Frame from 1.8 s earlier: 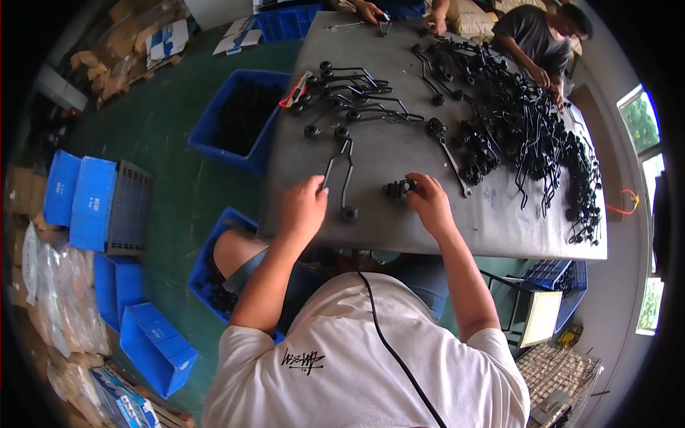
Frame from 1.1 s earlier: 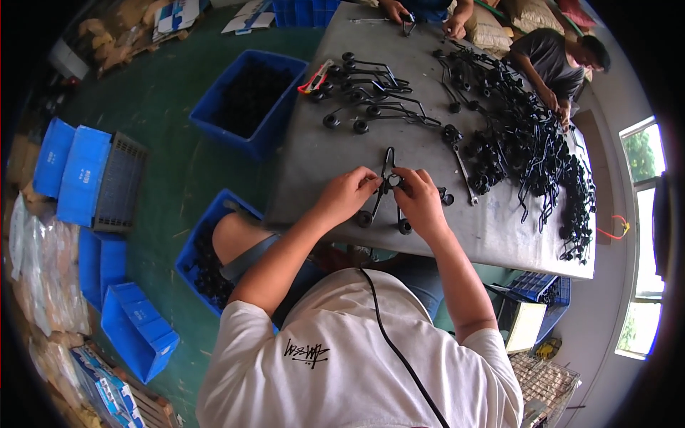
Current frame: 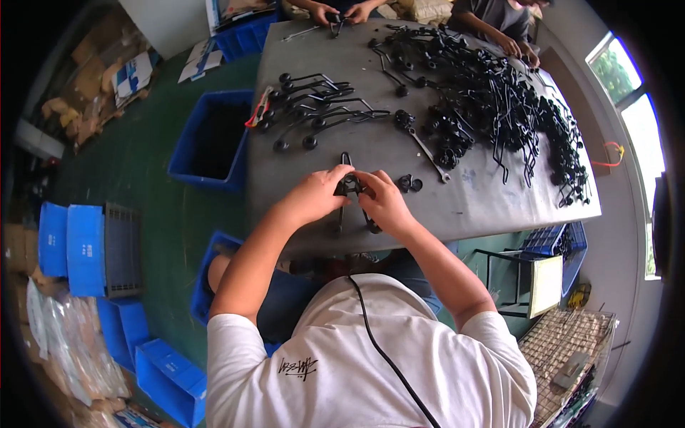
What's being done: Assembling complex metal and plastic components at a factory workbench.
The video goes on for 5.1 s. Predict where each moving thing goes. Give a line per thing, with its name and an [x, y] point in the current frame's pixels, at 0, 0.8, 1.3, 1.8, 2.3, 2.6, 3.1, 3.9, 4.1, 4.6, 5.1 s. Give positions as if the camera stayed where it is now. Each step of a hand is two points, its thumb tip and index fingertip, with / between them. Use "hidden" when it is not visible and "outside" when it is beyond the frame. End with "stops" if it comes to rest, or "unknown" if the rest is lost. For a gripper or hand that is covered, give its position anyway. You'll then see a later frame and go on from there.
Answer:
black bent wire frame with coil ends: [352, 195] [357, 195] [358, 196] [357, 197] [349, 190] [351, 189] [360, 194] [361, 194] [362, 194] [365, 199] [366, 201]
round black clamp washer: [416, 185] [416, 185] [416, 185] [416, 185] [416, 185] [406, 183] [388, 189] [363, 183] [364, 183] hidden hidden
small black nut: hidden [406, 164] [406, 164] [406, 164] [406, 164] [406, 164] [406, 164] [406, 164] [402, 166] [374, 190] hidden
left hand: [350, 201]/[350, 169] [351, 202]/[353, 175] [350, 202]/[353, 175] [354, 197]/[357, 172] [336, 192]/[317, 163] [339, 189]/[326, 183] [349, 188]/[342, 190] [349, 190]/[344, 193] [350, 190]/[344, 194] [354, 194]/[345, 197] [355, 195]/[346, 197]
right hand: [362, 195]/[354, 175] [406, 195]/[407, 184] [371, 184]/[372, 178] [361, 187]/[365, 177] [419, 184]/[429, 173] [402, 185]/[403, 177] [387, 195]/[389, 180] [410, 167]/[415, 158] [403, 168]/[404, 160] [378, 197]/[376, 187] [375, 192]/[382, 194]

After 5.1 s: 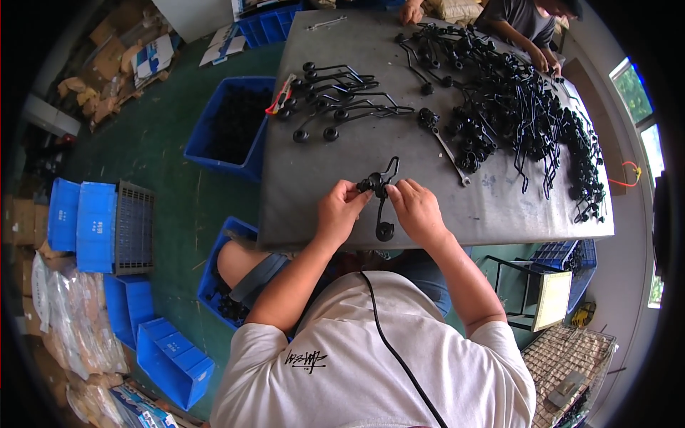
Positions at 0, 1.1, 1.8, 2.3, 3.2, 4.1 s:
silver combination wrench: [451, 157] [451, 157] [424, 151] [425, 211] [423, 167] [421, 168]
left hand: [370, 192]/[361, 193] [368, 192]/[359, 193] [363, 195]/[349, 178] [365, 199]/[352, 177] [367, 201]/[358, 178] [218, 300]/[206, 301]
right hand: [390, 190]/[397, 192] [387, 191]/[394, 190] [435, 160]/[436, 149] [415, 203]/[413, 195] [407, 170]/[403, 172] [388, 112]/[388, 89]

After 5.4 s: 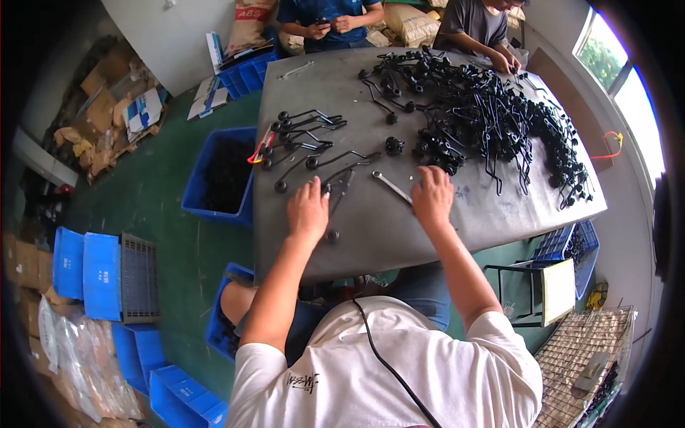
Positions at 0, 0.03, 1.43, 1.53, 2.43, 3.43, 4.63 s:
black bent wire frame with coil ends: [334, 195] [331, 193] [315, 214] [315, 214] [315, 214] [315, 214] [357, 218]
black metal clamp: hidden hidden [384, 212] [380, 213] [385, 211] [380, 210] [367, 212]
left hand: [328, 197]/[316, 178] [323, 194]/[311, 176] [376, 220]/[376, 198] [374, 218]/[376, 200] [380, 216]/[382, 198] [374, 220]/[371, 194] [350, 222]/[337, 204]
right hand: [416, 186]/[420, 171] [422, 182]/[430, 166] [389, 202]/[394, 201] [386, 209]/[391, 208] [398, 214]/[396, 207] [403, 227]/[402, 212] [380, 214]/[370, 197]

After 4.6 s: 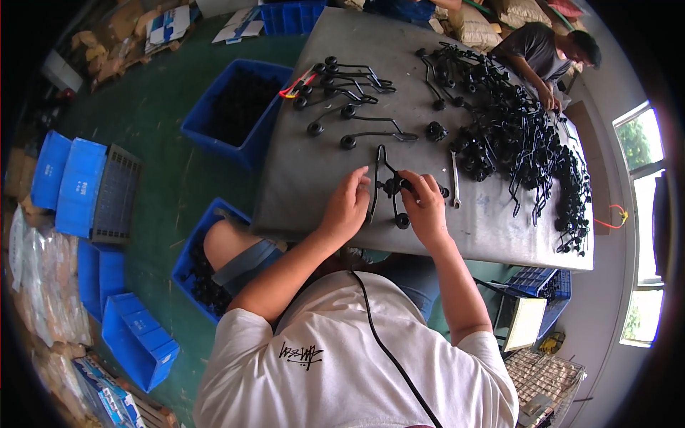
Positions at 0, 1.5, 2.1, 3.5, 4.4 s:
black metal clamp: [393, 186] [381, 183] [385, 179] [379, 180] [379, 175]
left hand: [371, 191]/[364, 168] [373, 193]/[374, 174] [382, 193]/[388, 167] [376, 196]/[383, 169] [369, 194]/[357, 163]
right hand: [405, 193]/[402, 173] [395, 185]/[388, 168] [395, 196]/[395, 175] [394, 178]/[394, 176] [396, 192]/[400, 179]

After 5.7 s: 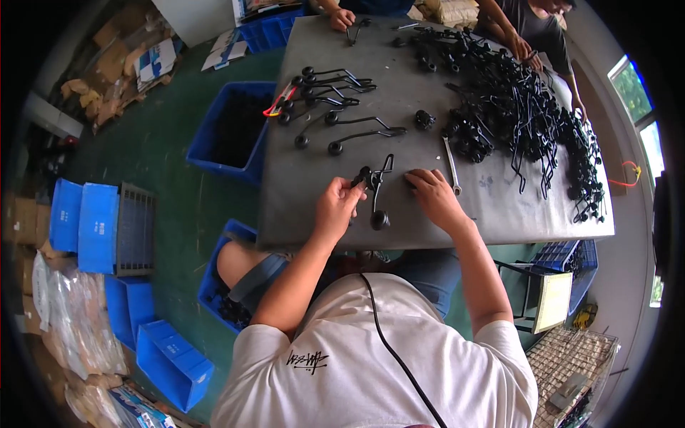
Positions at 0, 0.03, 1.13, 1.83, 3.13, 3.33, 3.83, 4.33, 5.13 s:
black bent wire frame with coil ends: [375, 193] [375, 192] [383, 198] [386, 201] [386, 203] stops
black metal clamp: [368, 177] [368, 176] [377, 182] [381, 184] stops
round black clamp washer: [411, 182] [411, 182] [384, 187] hidden hidden hidden hidden hidden hidden
small black nut: hidden hidden [440, 193] [395, 192] hidden hidden [394, 194] hidden hidden
left hand: [363, 185]/[357, 190] [362, 183]/[357, 189] [371, 189]/[362, 193] [376, 193]/[365, 196] [377, 196]/[365, 196] stops
right hand: [417, 190]/[409, 176] [418, 192]/[409, 179] [441, 195]/[444, 187] [397, 199]/[399, 189] [394, 194]/[402, 193] [396, 196]/[399, 195] [399, 202]/[401, 192] [397, 201]/[402, 199] [398, 201]/[405, 199]

